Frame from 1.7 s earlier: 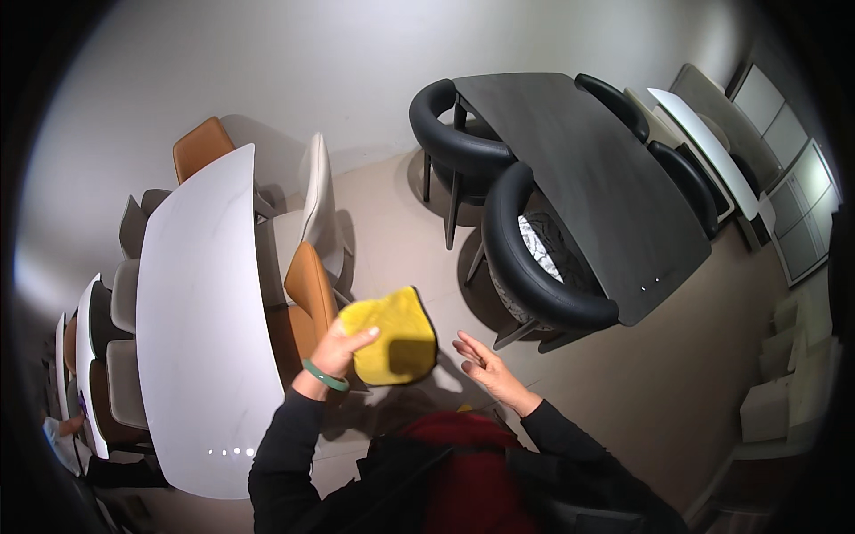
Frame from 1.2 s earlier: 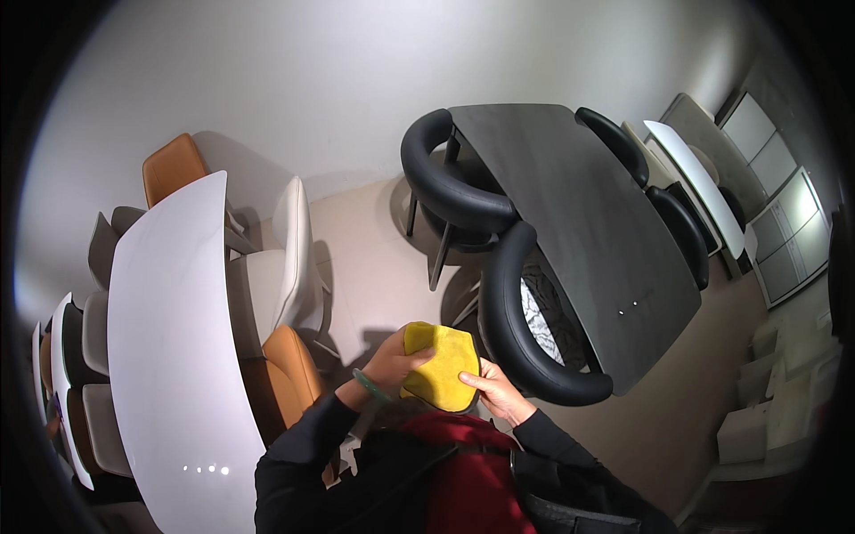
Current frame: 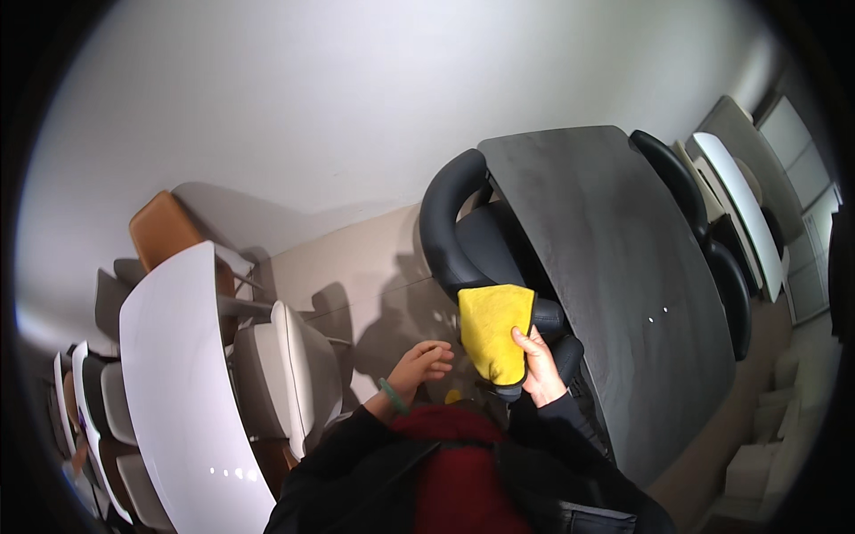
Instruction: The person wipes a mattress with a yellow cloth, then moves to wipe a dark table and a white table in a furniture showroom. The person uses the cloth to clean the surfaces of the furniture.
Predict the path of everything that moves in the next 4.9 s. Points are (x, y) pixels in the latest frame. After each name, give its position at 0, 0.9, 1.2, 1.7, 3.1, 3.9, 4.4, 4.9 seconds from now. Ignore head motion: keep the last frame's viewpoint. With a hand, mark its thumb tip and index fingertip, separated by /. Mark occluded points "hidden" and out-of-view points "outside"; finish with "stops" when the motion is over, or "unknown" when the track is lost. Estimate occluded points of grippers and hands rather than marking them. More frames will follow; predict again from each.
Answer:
yellow cloth with gray trim: (496, 334) (573, 220) (558, 227) stops
black curved-back leather chair: (481, 247) (481, 247) (481, 247) (473, 254) (426, 269) (428, 266) (430, 266) (389, 271)
left hand: (438, 348)/(448, 346) (460, 263)/(463, 263) (439, 243)/(435, 228) (421, 233)/(427, 247) (351, 285)/(367, 285) (379, 245)/(350, 224) (364, 245)/(347, 226) (315, 251)/(301, 233)
right hand: (516, 330)/(510, 312) (560, 241)/(566, 227) (549, 267)/(553, 252) (494, 318)/(507, 298) (380, 337)/(395, 297) (486, 339)/(476, 348) (460, 349)/(454, 356) (410, 352)/(416, 360)

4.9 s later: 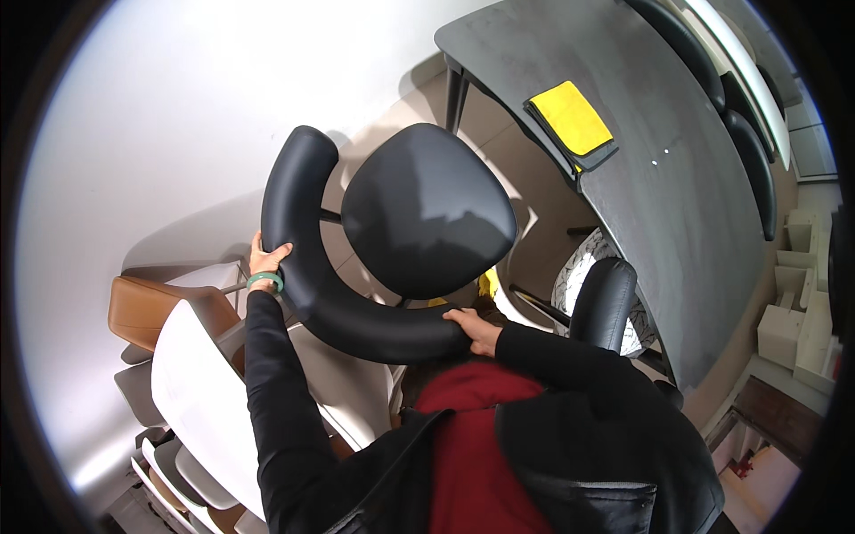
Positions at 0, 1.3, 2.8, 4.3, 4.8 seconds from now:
yellow cloth with gray trim: (572, 123) (572, 123) (568, 124) (554, 151) (563, 152)
black curved-back leather chair: (390, 243) (444, 231) stops
left hand: (294, 240)/(270, 224) (507, 163)/(516, 133) (583, 142)/(592, 122) (566, 173)/(579, 151) (528, 156)/(542, 134)
right hand: (445, 313)/(453, 310) (575, 303)/(575, 287) (593, 260)/(591, 253) (574, 217)/(577, 204) (543, 150)/(551, 132)

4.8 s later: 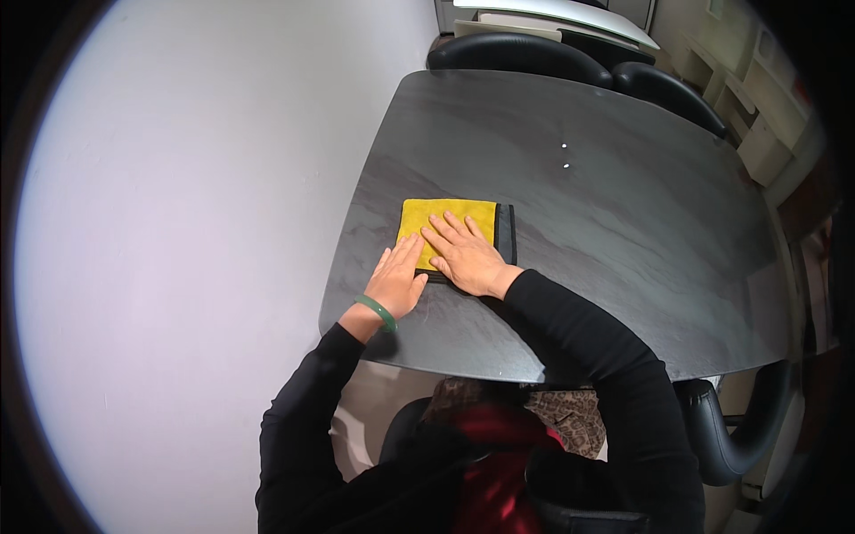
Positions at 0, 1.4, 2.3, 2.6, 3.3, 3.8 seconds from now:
yellow cloth with gray trim: (457, 238) (379, 296) (679, 291) (609, 340) (707, 247) (514, 181)
left hand: (424, 279)/(419, 239) (342, 246)/(342, 219) (513, 332)/(521, 298) (531, 335)/(541, 299) (548, 299)/(553, 269) (543, 286)/(541, 247)
right hand: (434, 258)/(428, 227) (356, 336)/(337, 315) (653, 293)/(663, 269) (583, 369)/(583, 331) (689, 234)/(700, 225) (496, 199)/(485, 175)

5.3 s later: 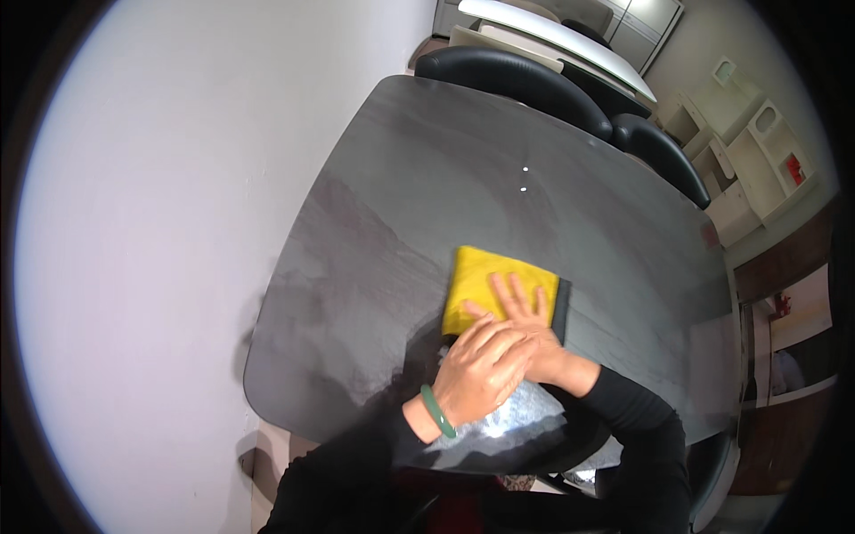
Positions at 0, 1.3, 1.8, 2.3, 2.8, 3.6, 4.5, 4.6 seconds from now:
yellow cloth with gray trim: (505, 296) (482, 399) (481, 404) (482, 391) (485, 376) stops
left hand: (524, 361)/(534, 342) (495, 435)/(503, 407) (493, 427)/(495, 382) (496, 406)/(496, 357) (494, 399)/(492, 347) (492, 402)/(485, 346) (498, 406)/(487, 348) (499, 407)/(489, 349)
right hand: (485, 343)/(468, 301) (453, 447)/(455, 401) (476, 421)/(488, 381) (480, 405)/(494, 359) (479, 392)/(495, 347) (479, 397)/(494, 350) (488, 398)/(499, 355) (488, 400)/(499, 358)

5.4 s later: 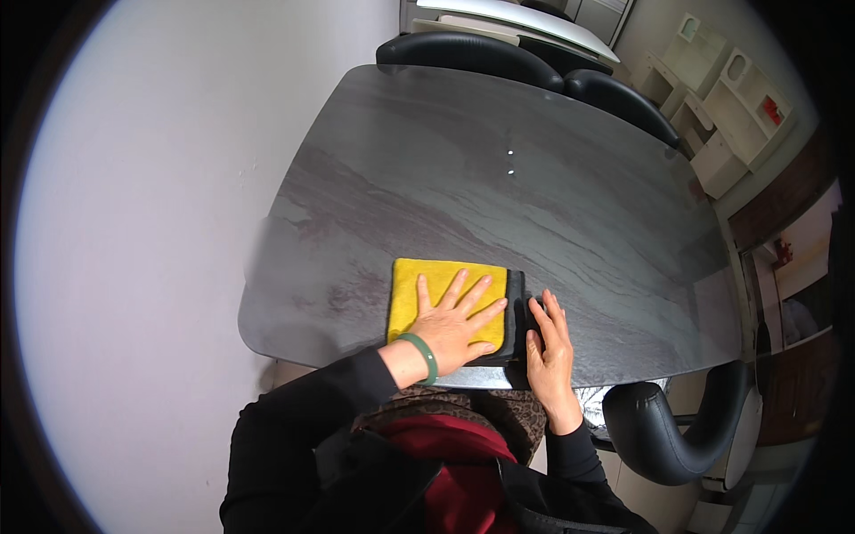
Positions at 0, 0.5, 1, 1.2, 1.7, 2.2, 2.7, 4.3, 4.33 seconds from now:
yellow cloth with gray trim: (360, 290) (304, 280) (303, 190) (341, 169) (433, 131) (558, 200) (464, 220) (442, 336) (446, 336)
right hand: (534, 333)/(533, 301) (519, 345)/(516, 319) (542, 349)/(538, 328) (542, 351)/(536, 334) (537, 364)/(530, 349) (538, 367)/(531, 351) (545, 353)/(538, 339) (524, 353)/(524, 329) (518, 354)/(518, 329)

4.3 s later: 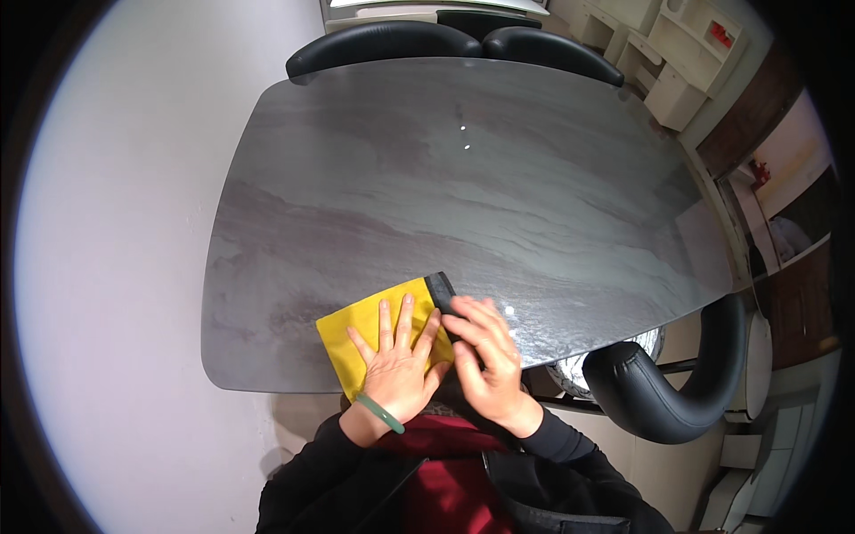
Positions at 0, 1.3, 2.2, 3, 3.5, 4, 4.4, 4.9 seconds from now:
yellow cloth with gray trim: (391, 336) (570, 285) (621, 208) (417, 118) (465, 215) (646, 232) (597, 246) (438, 333)
left hand: (443, 365)/(434, 315) (376, 354)/(366, 322) (359, 363)/(348, 332) (370, 375)/(345, 340) (366, 362)/(343, 326) (365, 355)/(342, 318) stops
right hand: (460, 343)/(450, 318) (556, 297)/(580, 264) (597, 194)/(611, 182) (379, 128)/(389, 108) (438, 256)/(426, 213) (624, 216)/(637, 203) (561, 240)/(579, 214) (424, 392)/(392, 353)

